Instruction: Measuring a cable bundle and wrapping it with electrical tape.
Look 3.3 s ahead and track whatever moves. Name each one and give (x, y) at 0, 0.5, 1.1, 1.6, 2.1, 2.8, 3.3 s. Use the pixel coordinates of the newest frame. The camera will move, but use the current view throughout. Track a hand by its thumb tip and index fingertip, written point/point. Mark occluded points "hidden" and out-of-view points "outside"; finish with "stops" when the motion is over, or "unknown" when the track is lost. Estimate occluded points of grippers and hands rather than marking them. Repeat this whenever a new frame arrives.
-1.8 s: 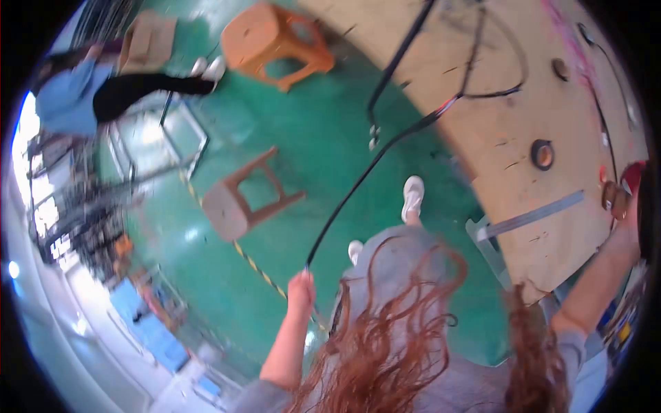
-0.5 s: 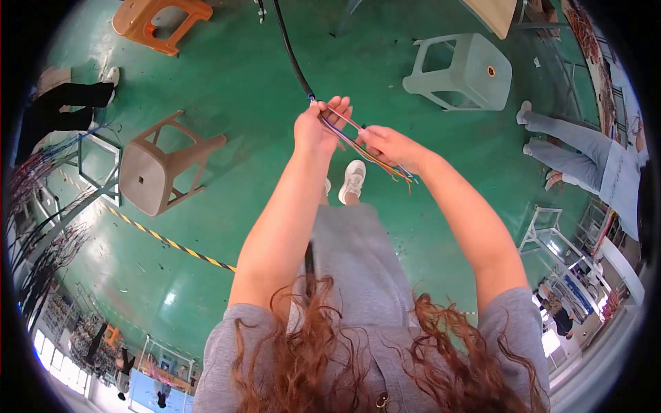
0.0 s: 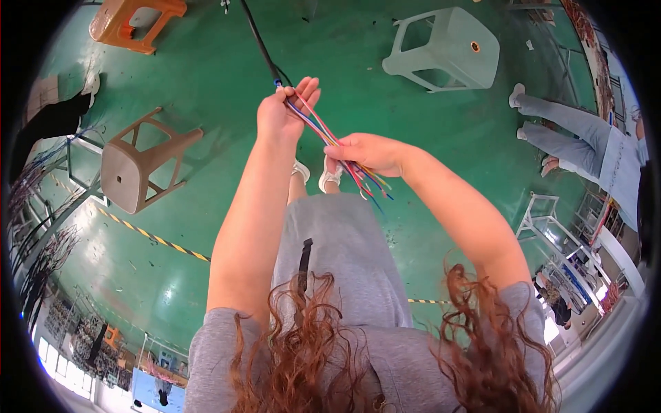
black cable bundle with colored wires: (268, 62) (289, 61) (292, 61) (297, 71) stops
left hand: (282, 89)/(291, 89) (298, 91)/(313, 94) (306, 89)/(319, 94) (320, 110)/(330, 120) (318, 106)/(325, 111) stops
right hand: (326, 151)/(334, 172) (339, 134)/(329, 159) (337, 131)/(336, 152) (339, 149)/(345, 168) (361, 170)/(354, 187) (371, 187)/(356, 200) (371, 190)/(358, 204)

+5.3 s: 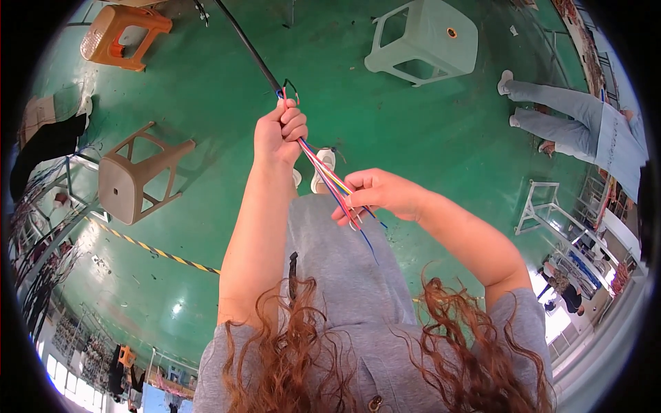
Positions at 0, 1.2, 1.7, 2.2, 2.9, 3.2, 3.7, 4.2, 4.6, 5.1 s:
black cable bundle with colored wires: (263, 68) (265, 72) (265, 70) (267, 71) (261, 69) (261, 69) (248, 78) (245, 84) (250, 84) (256, 82)
right hand: (345, 202)/(342, 205) (347, 206)/(342, 209) (351, 208)/(344, 212) (354, 213)/(352, 216) (357, 197)/(345, 221) (356, 203)/(341, 226) (344, 214)/(327, 239) (338, 215)/(328, 233) (341, 204)/(340, 212) (341, 209)/(343, 209)

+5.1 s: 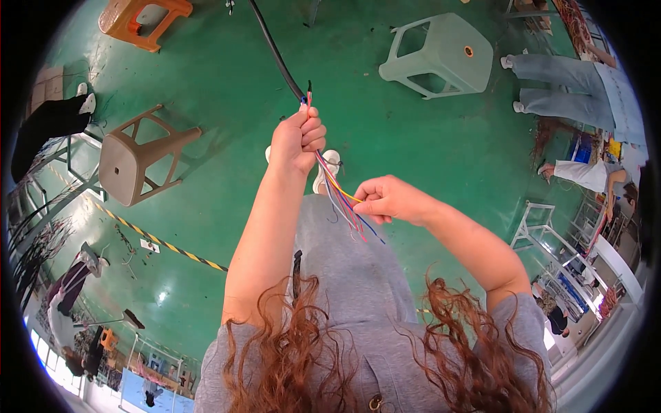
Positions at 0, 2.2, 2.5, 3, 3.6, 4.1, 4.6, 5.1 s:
black cable bundle with colored wires: (286, 74) (287, 76) (285, 77) (275, 78) (215, 101) (176, 104) (189, 33) outside
left hand: (305, 105)/(311, 112) (305, 106)/(311, 113) (302, 107)/(308, 113) (301, 119)/(311, 129) (229, 166)/(237, 181) (189, 180)/(204, 181) (184, 159)/(193, 170) (185, 60)/(187, 64)
right hand: (356, 210)/(357, 210) (362, 206)/(366, 214) (361, 205)/(366, 213) (323, 175)/(326, 186) (228, 162)/(226, 169) (182, 164)/(187, 173) (176, 139)/(181, 148) outside

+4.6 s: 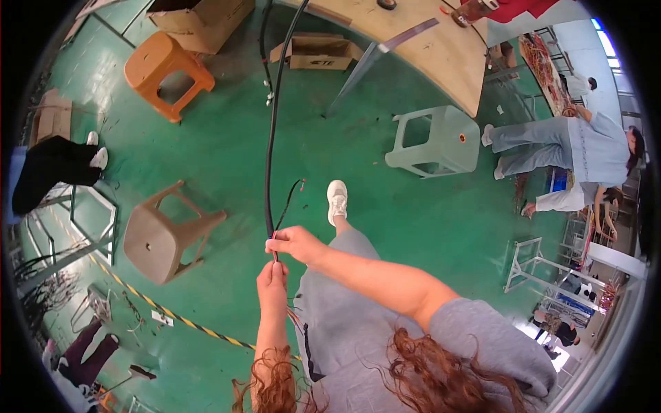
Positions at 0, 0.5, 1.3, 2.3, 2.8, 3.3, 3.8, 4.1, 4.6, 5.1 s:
black cable bundle with colored wires: (272, 139) (289, 78) (302, 76) (290, 105) (293, 108) (289, 113) (301, 128) (305, 130) (306, 135) (305, 135)
steel ruler: (408, 35) (411, 27) (376, 118) (351, 200) (344, 201) (364, 216) (378, 235) (380, 240) (375, 243) (375, 241)
left hand: (276, 261)/(285, 271) (278, 171)/(284, 178) (304, 136)/(315, 136) (266, 171)/(273, 163) (260, 171)/(269, 163) (293, 182)/(307, 178) (320, 197)/(329, 193) (328, 200)/(334, 196) (321, 203)/(326, 194) (323, 195)/(329, 192)
right hand: (267, 243)/(268, 250) (400, 45)/(385, 47) (412, 177)/(408, 192) (379, 222)/(359, 227) (370, 237)/(357, 240) (385, 252)/(373, 257) (398, 267)/(388, 271) (397, 270)/(387, 273) stops

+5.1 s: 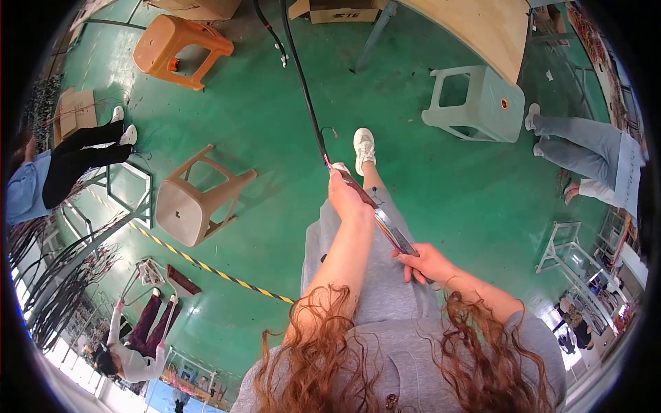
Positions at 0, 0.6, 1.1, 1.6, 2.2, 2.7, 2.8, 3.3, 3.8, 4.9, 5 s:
black cable bundle with colored wires: (310, 106) (320, 105) (323, 101) (301, 75) (289, 33) (271, 41) (266, 51) (267, 115) (258, 153) (284, 159) (279, 157)
steel ruler: (384, 222) (386, 225) (384, 223) (470, 95) outside outside stops
black electrical tape roll: outside outside outside outside outside (340, 52) (323, 118) (308, 244) (318, 255) (321, 272) (320, 271)
left hand: (331, 169)/(339, 165) (328, 166)/(337, 163) (328, 161)/(336, 159) (303, 170)/(314, 174) (284, 145)/(293, 155) (284, 151)/(296, 160) (282, 163)/(296, 172) (305, 254)/(314, 264) (301, 257)/(309, 259) (322, 275)/(335, 280) (324, 272)/(336, 275)
right hand: (401, 257)/(394, 258) (401, 257)/(390, 259) (397, 259)/(389, 253) (469, 145)/(465, 134) outside (358, 46)/(354, 45) (341, 115)/(339, 117) (318, 245)/(298, 234) (335, 269)/(305, 238) (329, 272)/(311, 272) (325, 270)/(310, 268)

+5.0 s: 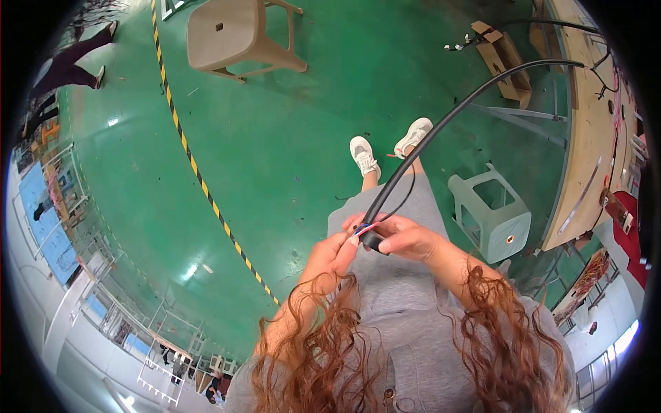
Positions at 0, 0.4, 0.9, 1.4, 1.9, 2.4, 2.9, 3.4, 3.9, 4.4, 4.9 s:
black cable bundle with colored wires: (444, 122) (433, 117) (442, 123) (432, 118) (446, 117) (441, 141) (456, 141) (452, 121) (459, 124) (449, 128) (484, 174)
black electrical tape roll: (374, 242) (380, 242) (375, 241) (367, 235) (345, 199) (348, 223) (366, 238) (388, 234) (423, 227) (456, 219) hidden
left hand: (355, 237)/(356, 247) (351, 224)/(344, 232) (359, 230)/(364, 234) (349, 217)/(350, 210) (352, 235)/(357, 223) (352, 244)/(362, 261) (360, 246)/(357, 250) (377, 226)/(376, 228) (376, 226)/(368, 231) (363, 231)/(357, 232) (373, 298)/(372, 300)
right hand: (384, 248)/(349, 223) (377, 241)/(364, 226) (376, 245)/(355, 223) (363, 233)/(351, 208) (379, 200)/(355, 223) (369, 250)/(339, 214) (365, 258)/(354, 230) (380, 245)/(378, 232) (378, 235)/(380, 240) (460, 196)/(445, 194) (448, 201)/(435, 207)

